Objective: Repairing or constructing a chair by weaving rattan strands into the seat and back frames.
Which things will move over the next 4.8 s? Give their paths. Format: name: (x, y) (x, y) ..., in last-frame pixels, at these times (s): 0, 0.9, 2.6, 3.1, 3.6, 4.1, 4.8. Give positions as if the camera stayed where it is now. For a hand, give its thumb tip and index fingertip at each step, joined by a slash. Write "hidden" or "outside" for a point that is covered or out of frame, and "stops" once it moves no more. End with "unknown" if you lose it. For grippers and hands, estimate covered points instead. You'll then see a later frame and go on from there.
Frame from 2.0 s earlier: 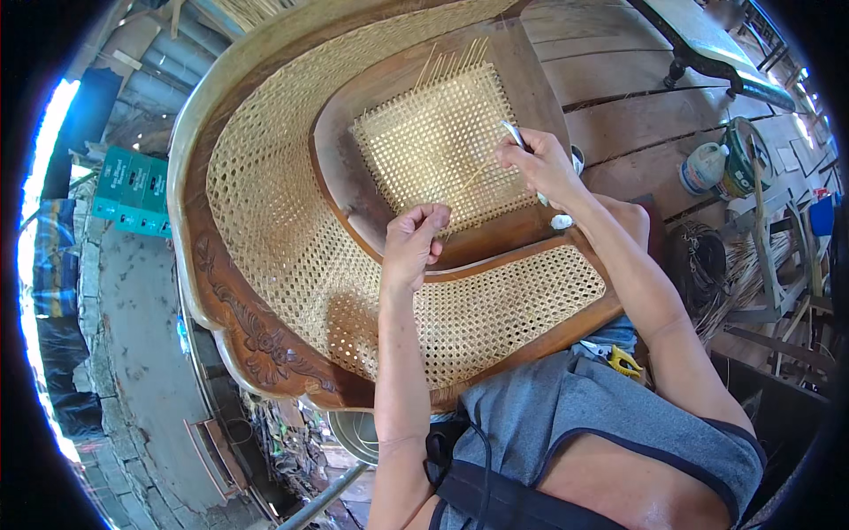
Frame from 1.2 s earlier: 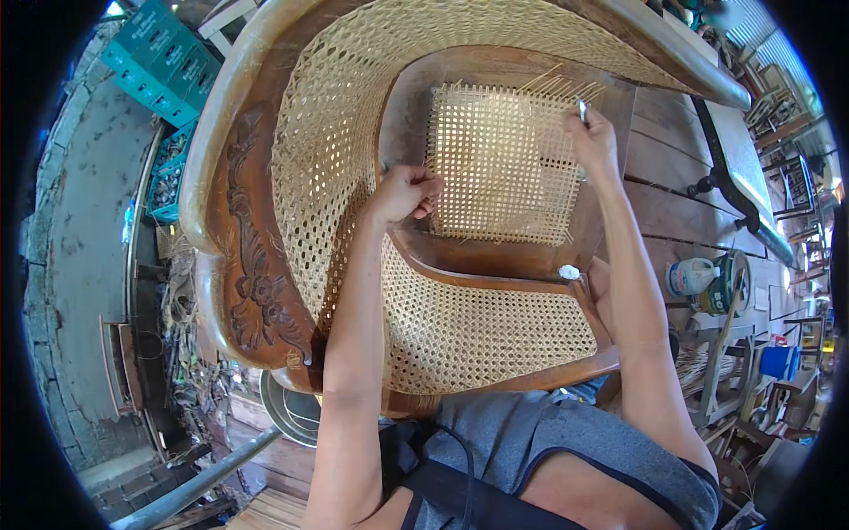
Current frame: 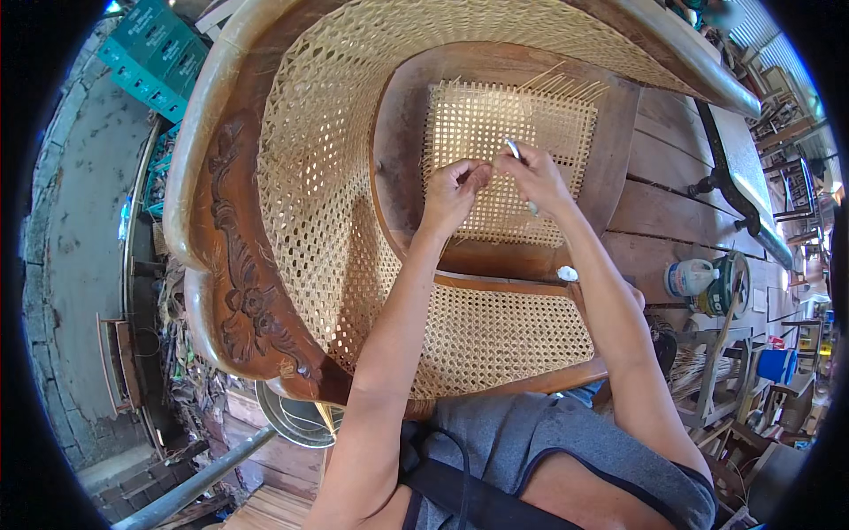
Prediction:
slim silver metal weaving tool: (516, 154) (468, 176) (466, 141) (476, 136) (487, 130) (498, 124) (489, 149)
long thin rattan strand: (488, 164) (432, 226) (437, 138) (431, 152) (442, 150) (407, 171) (437, 150)
left hand: (487, 170)/(488, 164) (422, 152)/(421, 153) (437, 141)/(440, 138) (427, 148)/(426, 151) (437, 152)/(433, 148) (457, 137)/(458, 130) (434, 144)/(431, 146)
right hand: (501, 158)/(501, 164) (449, 156)/(459, 163) (466, 133)/(478, 141) (457, 152)/(457, 151) (457, 149)/(459, 153) (488, 118)/(505, 131) (459, 147)/(465, 148)

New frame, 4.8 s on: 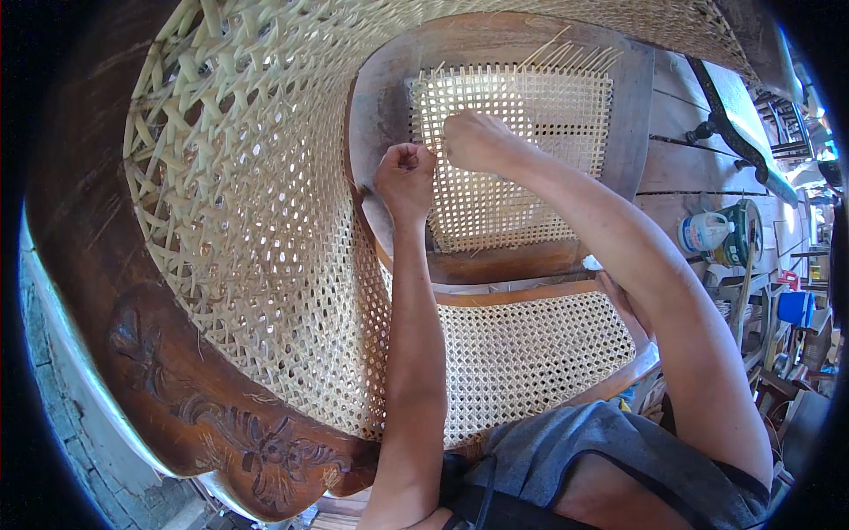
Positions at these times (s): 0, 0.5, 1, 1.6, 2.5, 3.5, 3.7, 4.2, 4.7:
slim silver metal weaving tool: (495, 145) (489, 163) (535, 148) (526, 134) (513, 116) (581, 72) (562, 79) (474, 123) (480, 116)
long thin rattan strand: (430, 154) (440, 147) (402, 189) (441, 147) (427, 159) (409, 177) (394, 192) (391, 209) (390, 213)
left hand: (425, 147)/(421, 150) (435, 146)/(431, 144) (461, 129)/(459, 124) (432, 140)/(429, 145) (415, 167)/(408, 175) (510, 100)/(506, 97) (478, 117)/(481, 110) (435, 136)/(427, 134) (437, 134)/(432, 133)
right hand: (457, 147)/(463, 146) (459, 146)/(472, 150) (480, 118)/(500, 127) (466, 139)/(465, 135) (482, 115)/(494, 127) (549, 76)/(535, 64) (541, 90)/(538, 90) (494, 128)/(491, 127) (475, 126)/(476, 126)

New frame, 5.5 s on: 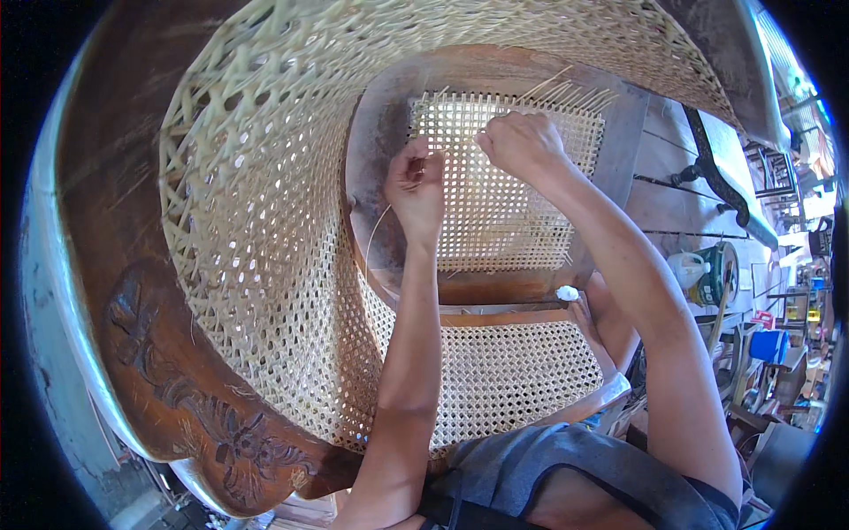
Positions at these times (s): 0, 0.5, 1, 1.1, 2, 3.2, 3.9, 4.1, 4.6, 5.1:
slim silver metal weaving tool: (483, 134) hidden hidden hidden (523, 124) (508, 186) hidden hidden hidden (532, 120)
long thin rattan strand: (385, 212) (396, 196) (391, 201) (393, 199) (391, 202) (409, 211) (402, 255) (405, 265) (398, 200) (406, 227)
left hand: (436, 158)/(431, 144) (475, 137)/(474, 135) (445, 145)/(445, 148) (447, 145)/(446, 149) (444, 155)/(434, 142) (400, 165)/(407, 183) (369, 188)/(379, 207) (369, 200)/(379, 215) (386, 191)/(381, 192) (406, 183)/(392, 204)
right hand: (480, 137)/(504, 147) (499, 127)/(520, 137) (474, 144)/(473, 141) (470, 146)/(469, 143) (502, 120)/(514, 122) (501, 171)/(501, 161) (404, 214)/(390, 198) (395, 224)/(383, 210) (434, 200)/(428, 188) (503, 119)/(502, 120)

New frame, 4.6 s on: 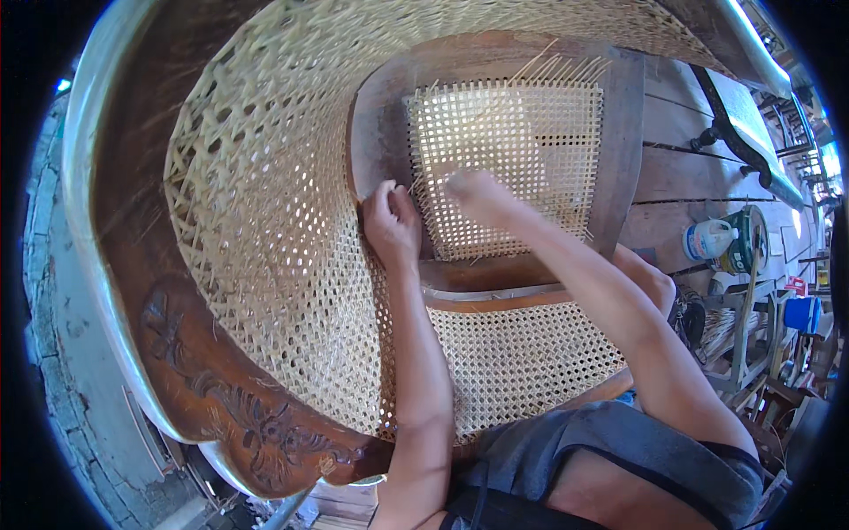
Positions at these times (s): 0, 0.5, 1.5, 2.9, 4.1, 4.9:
slim silver metal weaving tool: hidden (534, 98) (524, 85) (502, 120) (542, 89) hidden
long thin rattan strand: (414, 193) (424, 218) (421, 223) (406, 194) stops
left hand: (401, 186)/(396, 188) (420, 176)/(410, 197) (413, 183)/(409, 204) (461, 122)/(460, 127) (483, 109)/(481, 104) (469, 113)/(466, 117)
right hand: (449, 189)/(442, 178) (505, 102)/(505, 103) (494, 87)/(503, 91) (514, 132)/(511, 128) (521, 83)/(540, 90) (493, 113)/(495, 112)

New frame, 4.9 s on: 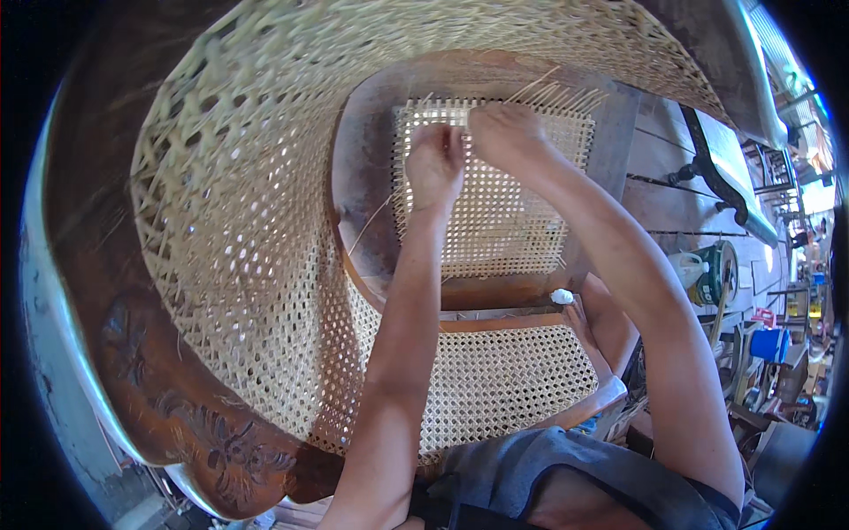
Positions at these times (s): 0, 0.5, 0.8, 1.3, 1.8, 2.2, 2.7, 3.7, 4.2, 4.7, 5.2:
slim silver metal weaving tool: hidden hidden (491, 115) hidden hidden hidden hidden (519, 104) hidden hidden hidden
left hand: (456, 130)/(452, 133) (473, 136)/(469, 131) (470, 117)/(475, 120) (463, 128)/(462, 137) (475, 128)/(473, 126) (473, 113)/(477, 120) (477, 117)/(476, 124) (491, 109)/(493, 114) (483, 109)/(482, 117) (487, 104)/(481, 114) (485, 112)/(480, 116)
right hand: (480, 132)/(482, 131) (512, 101)/(533, 107) (506, 114)/(519, 121) (489, 126)/(490, 126) (512, 105)/(529, 112) (506, 115)/(515, 118) (509, 116)/(507, 117) (510, 103)/(528, 113) (500, 128)/(508, 131) (504, 120)/(514, 128) (503, 119)/(512, 127)

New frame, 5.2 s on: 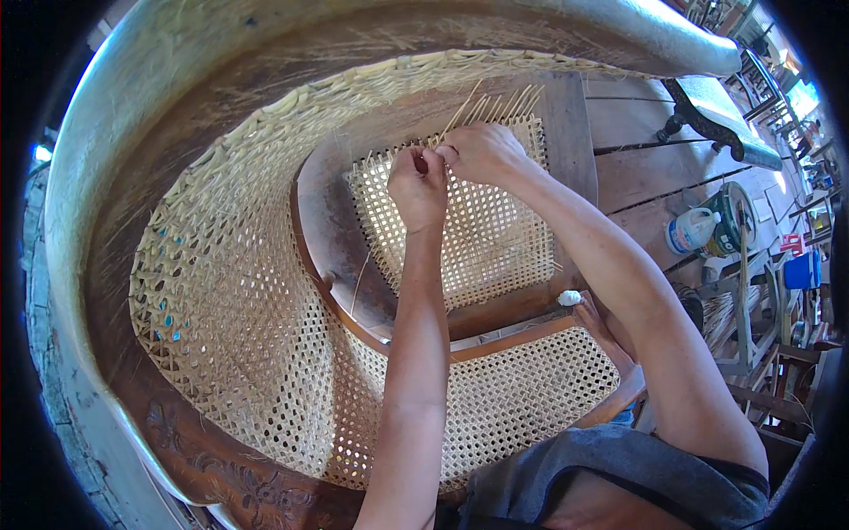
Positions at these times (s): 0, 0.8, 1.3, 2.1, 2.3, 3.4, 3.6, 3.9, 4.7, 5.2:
slim silver metal weaving tool: hidden hidden hidden (482, 267) (391, 329) (352, 254) (350, 258) (345, 270) (645, 333) (599, 368)
long thin rattan strand: (365, 262) (365, 265) (364, 264) (369, 294) (360, 299) (362, 263) (347, 321) (426, 338) (705, 437) (723, 403)
yellow-handled cutting pliers: hidden hidden hidden (624, 437) (624, 437) (424, 285) (419, 286) (442, 297) (621, 443) (621, 443)
left hand: (429, 149)/(427, 154) (431, 153)/(430, 152) (435, 146)/(432, 148) (506, 269)/(509, 264) (393, 282)/(401, 280) (365, 253)/(367, 257) (365, 256)/(370, 258) (364, 255)/(368, 258) (663, 368)/(658, 360) (625, 389)/(617, 388)
right hand: (448, 151)/(462, 154) (451, 144)/(448, 135) (442, 135)/(465, 141) (574, 279)/(573, 272) (624, 431)/(620, 422) (404, 275)/(406, 270) (392, 269)/(398, 273) (421, 296)/(423, 288) (609, 417)/(611, 396) (722, 333)/(703, 336)

